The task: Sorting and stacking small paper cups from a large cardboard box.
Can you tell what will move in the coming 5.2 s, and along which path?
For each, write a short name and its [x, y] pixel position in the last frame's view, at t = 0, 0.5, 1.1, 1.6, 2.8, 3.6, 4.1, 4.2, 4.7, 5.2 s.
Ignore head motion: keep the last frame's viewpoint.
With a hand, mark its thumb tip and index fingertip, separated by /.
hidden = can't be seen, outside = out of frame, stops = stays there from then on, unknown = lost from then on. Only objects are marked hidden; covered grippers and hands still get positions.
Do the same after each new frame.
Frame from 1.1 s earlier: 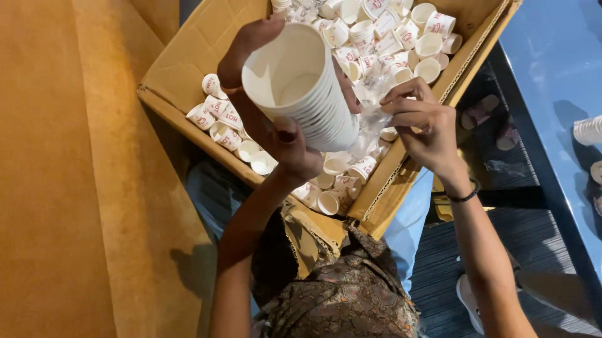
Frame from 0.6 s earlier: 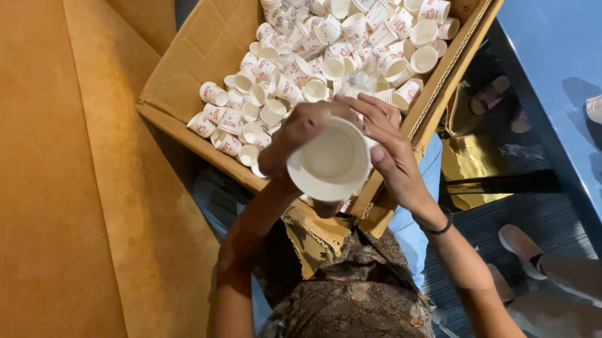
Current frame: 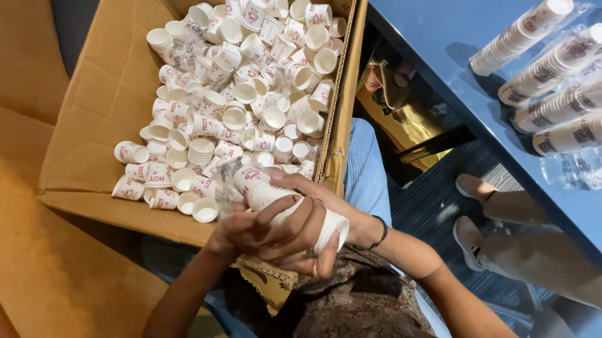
stack of white paper cups: [290, 208] [269, 202] [267, 207] [273, 208] [242, 203] [235, 213] [242, 192] [245, 183] [242, 191] [230, 176]
clear printed plastic sleeve: [229, 180] [235, 143] [236, 147] [214, 135] [179, 144] [176, 140] [225, 178] [242, 192] [248, 202] [230, 178]
left hand: [327, 242]/[331, 233] [221, 184]/[217, 155] [207, 181]/[200, 176] [223, 195]/[216, 184] [200, 194]/[189, 182] [188, 214]/[185, 206] [259, 255]/[242, 251] [287, 277]/[271, 272] [253, 245]/[211, 198] [255, 208]/[234, 190]
right hand: [287, 180]/[266, 175] [269, 168]/[247, 160] [268, 177]/[245, 167] [271, 176]/[258, 182] [257, 260]/[240, 171] [254, 241]/[244, 190] [263, 216]/[282, 201] [267, 208]/[290, 198] [269, 210]/[268, 194] [289, 229]/[273, 222]

